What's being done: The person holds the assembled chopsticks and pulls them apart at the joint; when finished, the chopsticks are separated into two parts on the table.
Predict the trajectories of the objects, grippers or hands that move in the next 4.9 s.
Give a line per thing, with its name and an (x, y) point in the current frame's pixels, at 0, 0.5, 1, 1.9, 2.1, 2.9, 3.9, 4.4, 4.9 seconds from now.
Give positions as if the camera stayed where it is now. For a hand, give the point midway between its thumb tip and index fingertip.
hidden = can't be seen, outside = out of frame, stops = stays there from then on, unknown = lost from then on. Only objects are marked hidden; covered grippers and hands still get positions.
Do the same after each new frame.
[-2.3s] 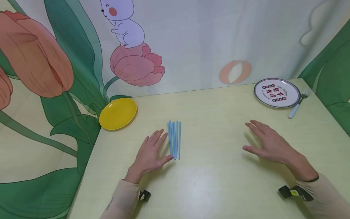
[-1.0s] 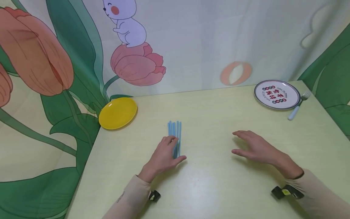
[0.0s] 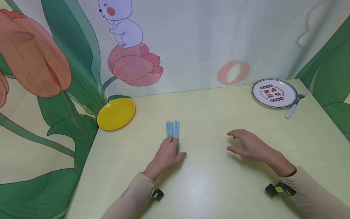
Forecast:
light blue chopstick handle half: (178, 131) (178, 131) (178, 131) (190, 131) (193, 131) (195, 135) (208, 131) (215, 129) (217, 134)
light blue chopstick tip half: (178, 149) (178, 149) (177, 148) (180, 143) (180, 142) (183, 138) (184, 131) (184, 128) (187, 128)
left hand: (181, 144) (180, 147) (178, 147) (175, 145) (176, 143) (181, 137) unknown
right hand: (223, 139) (223, 139) (218, 139) (205, 137) (201, 135) (197, 134) unknown

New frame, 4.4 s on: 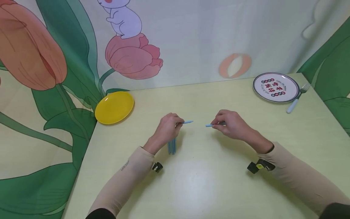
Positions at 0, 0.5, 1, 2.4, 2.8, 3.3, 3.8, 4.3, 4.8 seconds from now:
light blue chopstick handle half: (215, 125) (218, 130) (220, 138) (220, 150) stops
light blue chopstick tip half: (185, 123) (187, 123) (191, 124) (192, 126) stops
left hand: (183, 123) (185, 123) (188, 123) stops
right hand: (210, 125) (212, 130) (214, 137) (215, 147) stops

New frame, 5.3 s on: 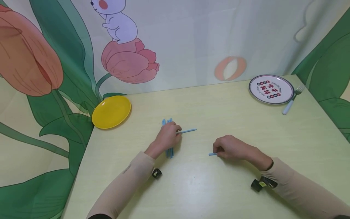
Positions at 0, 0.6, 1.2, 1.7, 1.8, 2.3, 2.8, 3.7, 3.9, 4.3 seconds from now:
light blue chopstick tip half: hidden hidden (172, 142) (172, 142) (172, 142) (172, 142) (171, 142) (169, 138) (169, 139) (168, 136)
left hand: (181, 130) (174, 134) (174, 138) (173, 140) (173, 140) (172, 141) (170, 142) (167, 142) (167, 141) (166, 138)

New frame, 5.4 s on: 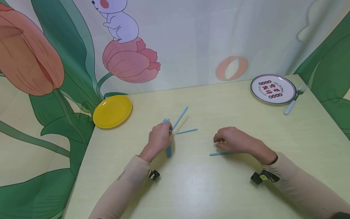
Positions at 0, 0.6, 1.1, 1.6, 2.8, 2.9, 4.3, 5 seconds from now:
light blue chopstick handle half: (182, 115) (193, 117) (198, 123) (203, 127) (216, 135) (215, 135) (219, 145) (218, 149)
light blue chopstick tip half: (172, 129) (181, 127) (184, 128) (188, 130) (181, 132) (182, 131) (186, 128) (188, 128)
left hand: (171, 130) (177, 129) (180, 128) (184, 129) (178, 130) (178, 130) (183, 128) (184, 127)
right hand: (212, 142) (209, 133) (204, 126) (201, 127) (213, 132) (213, 133) (216, 144) (216, 146)

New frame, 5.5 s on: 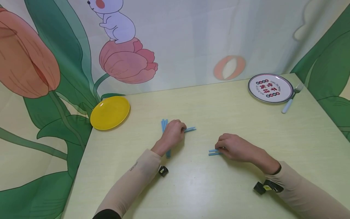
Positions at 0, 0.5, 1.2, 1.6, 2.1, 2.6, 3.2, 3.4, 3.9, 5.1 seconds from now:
left hand: (184, 127) (184, 128) (184, 129) (185, 129) (184, 129) (182, 129) (178, 131) (176, 133) (171, 138) (170, 144)

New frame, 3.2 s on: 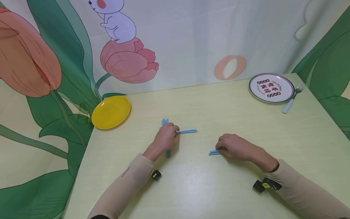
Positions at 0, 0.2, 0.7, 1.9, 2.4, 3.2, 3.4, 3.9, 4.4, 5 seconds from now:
bunch of light blue chopsticks: (165, 122) (165, 122) (165, 122) (165, 122) (167, 133) stops
left hand: (178, 131) (176, 133) (171, 137) (170, 144) (168, 143) (165, 144) stops

